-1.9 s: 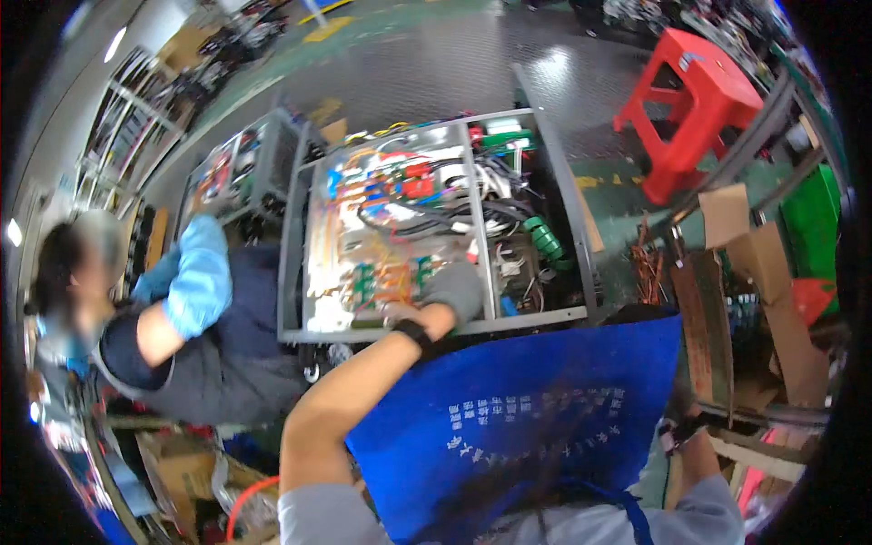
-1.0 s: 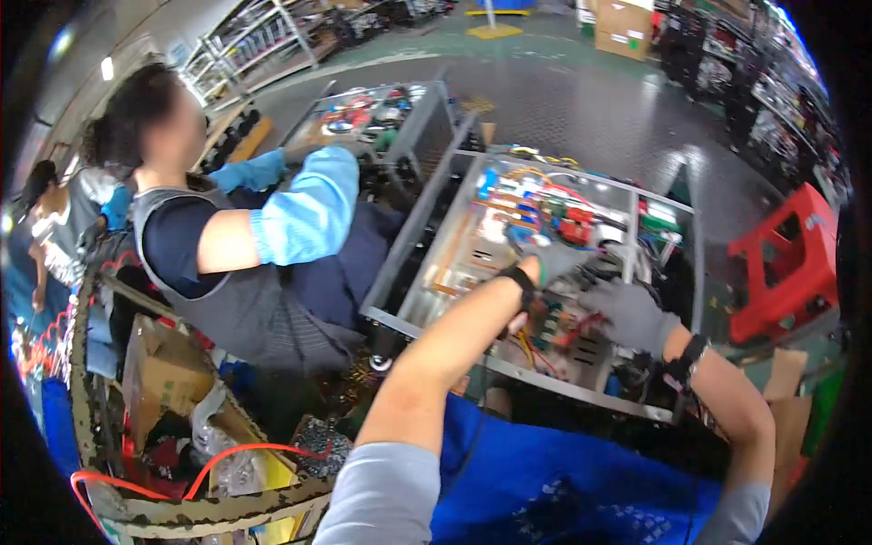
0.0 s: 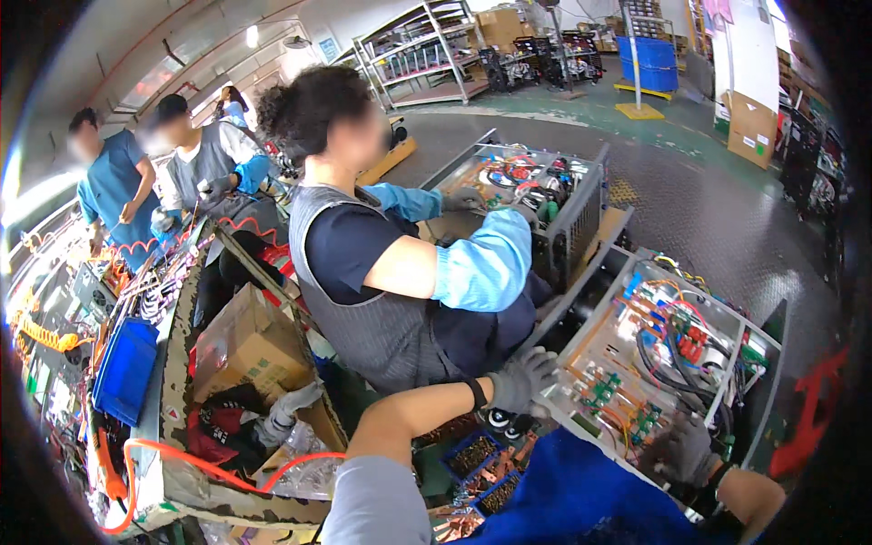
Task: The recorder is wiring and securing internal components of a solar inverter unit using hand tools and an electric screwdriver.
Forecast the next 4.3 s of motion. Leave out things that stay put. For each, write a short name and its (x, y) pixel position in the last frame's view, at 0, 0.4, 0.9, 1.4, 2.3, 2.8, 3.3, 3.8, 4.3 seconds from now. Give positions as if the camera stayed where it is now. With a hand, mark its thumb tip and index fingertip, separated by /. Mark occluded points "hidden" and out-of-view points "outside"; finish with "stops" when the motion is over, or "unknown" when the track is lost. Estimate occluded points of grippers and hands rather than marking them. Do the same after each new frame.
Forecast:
left hand: (539, 411)/(565, 373) (542, 421)/(572, 377) (541, 423)/(572, 389) (533, 424)/(559, 392) stops
right hand: (657, 467)/(662, 450) (662, 470)/(662, 448) (662, 469)/(660, 446) (583, 241)/(589, 184) (680, 355)/(690, 343) (666, 349)/(677, 353) (644, 373)/(659, 378) (671, 365)/(677, 366) (673, 416)/(676, 407)

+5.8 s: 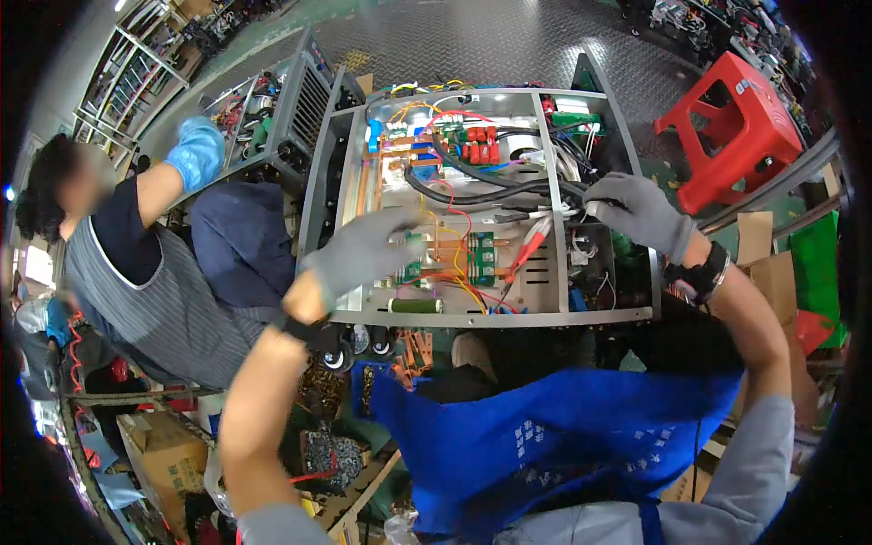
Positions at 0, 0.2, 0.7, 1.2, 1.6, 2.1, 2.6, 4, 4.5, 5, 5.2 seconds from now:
left hand: (426, 247)/(422, 222) (503, 204)/(492, 197) (517, 219)/(499, 221) (520, 291)/(496, 288) (548, 334)/(515, 313) (487, 244)/(476, 240) (502, 220)/(487, 218) (528, 232)/(511, 236) (499, 241)/(500, 227) (501, 215)/(502, 219) (499, 212)/(488, 213)
right hand: (597, 212)/(592, 200) (577, 251)/(563, 235) (555, 285)/(548, 271) (509, 200)/(499, 190) (513, 241)/(497, 225) (513, 233)/(503, 218) (527, 222)/(524, 217) (537, 216)/(537, 212) (532, 229)/(532, 215) (526, 219)/(521, 207) (521, 215)/(517, 208)

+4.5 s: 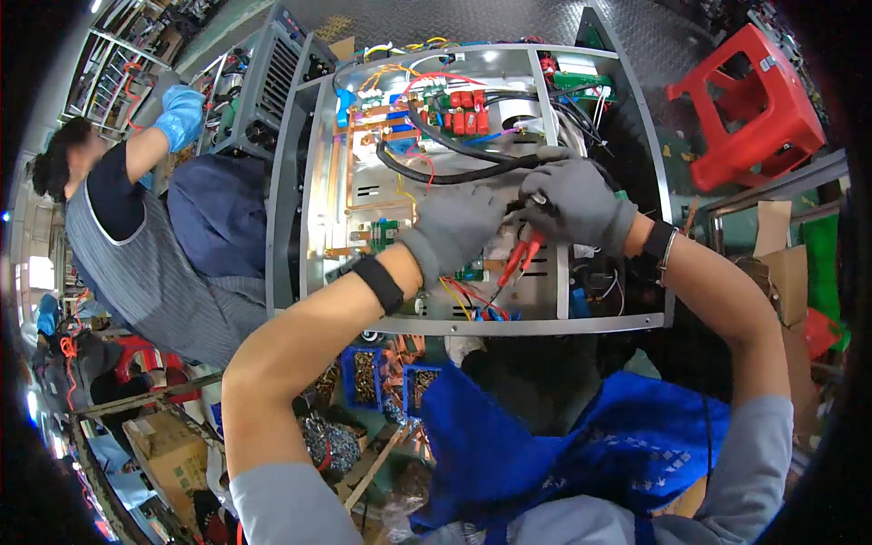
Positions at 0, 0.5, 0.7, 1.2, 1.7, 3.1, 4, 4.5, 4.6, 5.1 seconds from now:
red-sleeved cable leads: (522, 253) (522, 253) (522, 253) (522, 253) (522, 253) (522, 253) (522, 253) (519, 278) (512, 276) (518, 259)
left hand: (493, 227)/(494, 210) (496, 193)/(497, 197) (493, 190)/(481, 190) (515, 215)/(511, 203) (503, 211)/(496, 209) (497, 208)/(503, 203) (507, 206)/(506, 194) (502, 231)/(491, 219) (503, 232)/(493, 221) (525, 259)/(504, 273)
right hand: (532, 215)/(532, 197) (525, 201)/(519, 186) (519, 196)/(515, 186) (527, 198)/(524, 194) (534, 218)/(502, 204) (528, 228)/(531, 217) (526, 217)/(517, 208) (544, 283)/(534, 270) (543, 278)/(529, 265) (540, 243)/(525, 228)

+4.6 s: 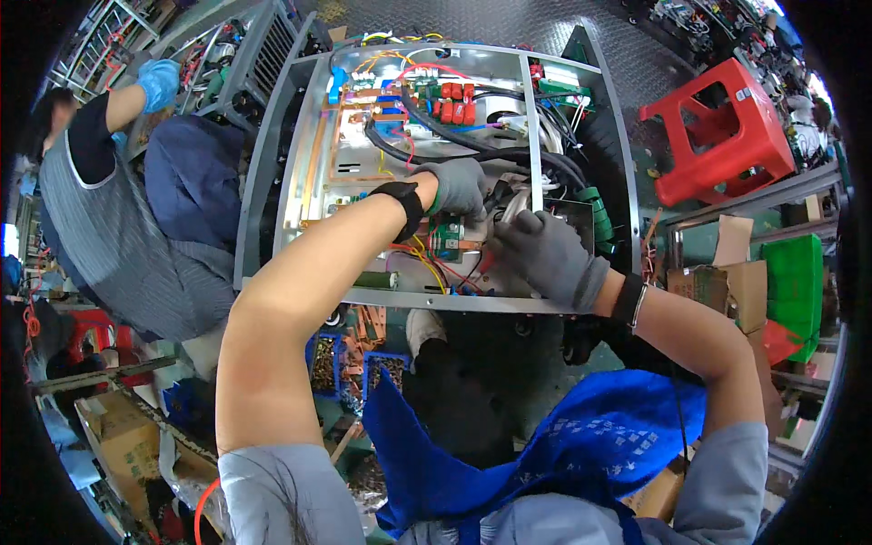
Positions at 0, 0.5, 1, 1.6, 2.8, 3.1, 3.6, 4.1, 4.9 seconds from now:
red-sleeved cable leads: (489, 256) (496, 237) (514, 225) (503, 224) hidden hidden hidden hidden (496, 240)
left hand: (479, 219)/(468, 208) (503, 240)/(480, 254) (504, 232)/(495, 254) (473, 266)/(451, 255) (459, 236)/(453, 233) (477, 241)/(456, 244) (484, 229)/(471, 240) (476, 239)/(463, 245) (429, 221)/(428, 196)
right hand: (516, 262)/(503, 249) (516, 227)/(504, 212) (521, 222)/(506, 209) (516, 213)/(502, 207) (486, 230)/(484, 222) (505, 238)/(501, 224) (512, 246)/(511, 233) (500, 245)/(505, 238) (581, 247)/(578, 232)

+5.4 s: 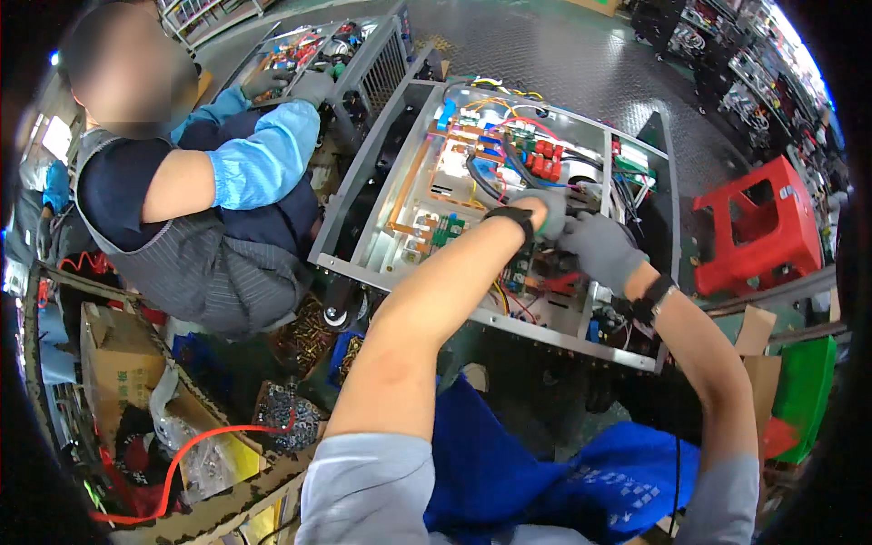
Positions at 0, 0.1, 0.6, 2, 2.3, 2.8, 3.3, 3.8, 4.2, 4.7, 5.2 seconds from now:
left hand: (554, 232)/(549, 223) (556, 236)/(555, 225) (558, 243)/(554, 231) (618, 317)/(587, 258) (605, 314)/(577, 261) (403, 414)/(401, 406) (429, 399)/(429, 376) (426, 390)/(428, 379) (424, 384)/(420, 383) (396, 374)/(394, 372) (363, 349)/(369, 348)
right hand: (571, 260)/(562, 249) (575, 263)/(564, 252) (571, 265)/(566, 253) (569, 244)/(559, 239) (562, 242)/(555, 239) (557, 245)/(557, 233) (566, 253)/(566, 238) (629, 333)/(629, 304) (649, 358)/(653, 331) (782, 402)/(794, 375) (563, 510)/(550, 514)

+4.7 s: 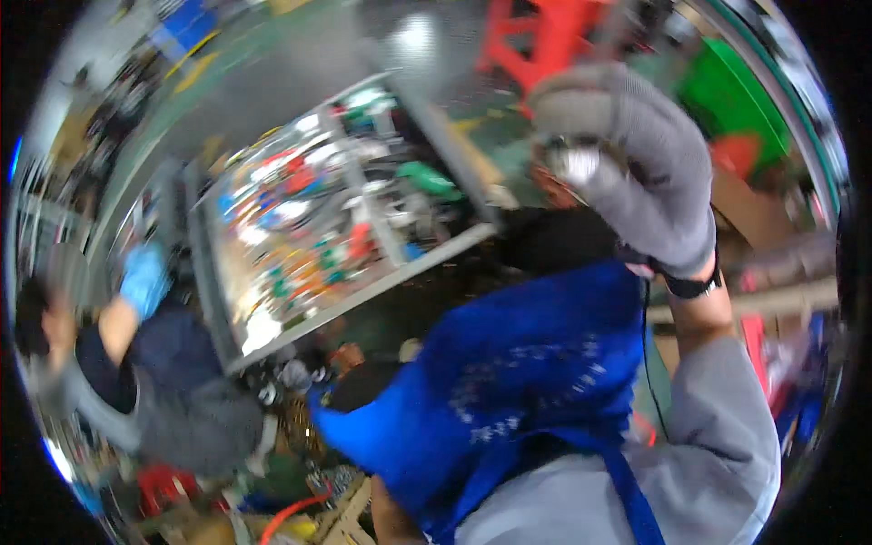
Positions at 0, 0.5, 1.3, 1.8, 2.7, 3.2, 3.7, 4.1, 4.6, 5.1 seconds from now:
silver pneumatic screwdriver: hidden (601, 394) (583, 356) (517, 239) (410, 198) (425, 221) (438, 243) (449, 259) (523, 344) (515, 339)
red-sleeved cable leads: (358, 241) (358, 241) (358, 241) (358, 241) (358, 241) (358, 241) (358, 241) (358, 241) (358, 241) (373, 257)
left hand: (370, 401)/(371, 400) (310, 408)/(317, 403) (287, 415)/(283, 396) (418, 218)/(490, 270) (345, 192)/(397, 178) (396, 178)/(409, 168) (385, 192)/(395, 182) (372, 199)/(412, 193) (441, 285)/(471, 302) (429, 279)/(461, 291)
right hand: (579, 175)/(564, 134) (597, 384)/(591, 395) (657, 238)/(655, 229) (565, 237)/(577, 177) (384, 218)/(393, 155) unknown

